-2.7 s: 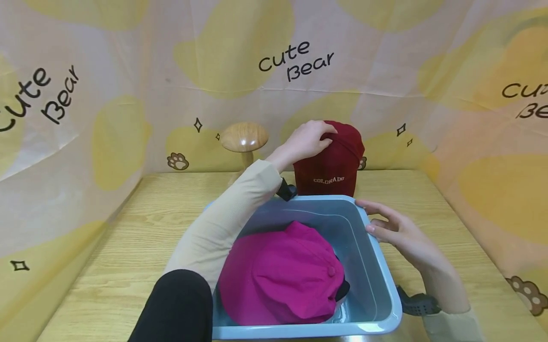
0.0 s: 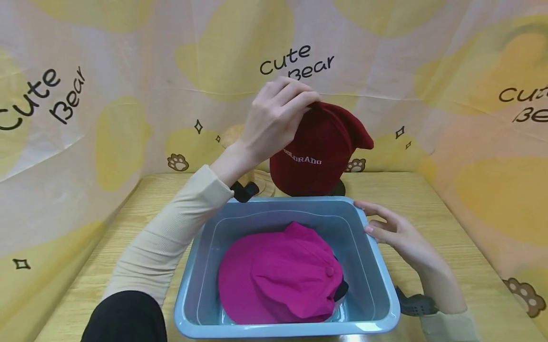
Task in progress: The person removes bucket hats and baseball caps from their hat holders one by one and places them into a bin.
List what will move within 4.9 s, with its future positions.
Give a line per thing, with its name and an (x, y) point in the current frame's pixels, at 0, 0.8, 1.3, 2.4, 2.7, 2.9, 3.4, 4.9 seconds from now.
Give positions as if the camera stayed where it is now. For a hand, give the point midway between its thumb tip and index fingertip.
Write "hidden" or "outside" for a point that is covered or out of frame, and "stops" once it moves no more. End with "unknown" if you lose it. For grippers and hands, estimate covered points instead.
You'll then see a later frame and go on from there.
dark red Colorado baseball cap: (316, 148) (300, 156) (285, 170) (254, 230) (240, 238) (233, 239) (242, 256) (273, 274)
left hand: (311, 98) (281, 99) (258, 110) (230, 186) (221, 195) (216, 199) (227, 213) (308, 244)

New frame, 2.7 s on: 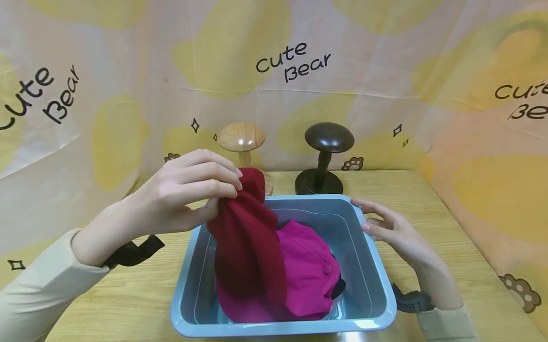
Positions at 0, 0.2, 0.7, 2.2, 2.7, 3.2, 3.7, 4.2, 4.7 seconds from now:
dark red Colorado baseball cap: (246, 238) (238, 239) (247, 256) (277, 273) (278, 271) (278, 269) (283, 272) (288, 275) (289, 278)
left hand: (226, 195) (220, 199) (231, 213) (311, 243) (318, 248) (297, 271) (307, 275) (316, 275) (320, 279)

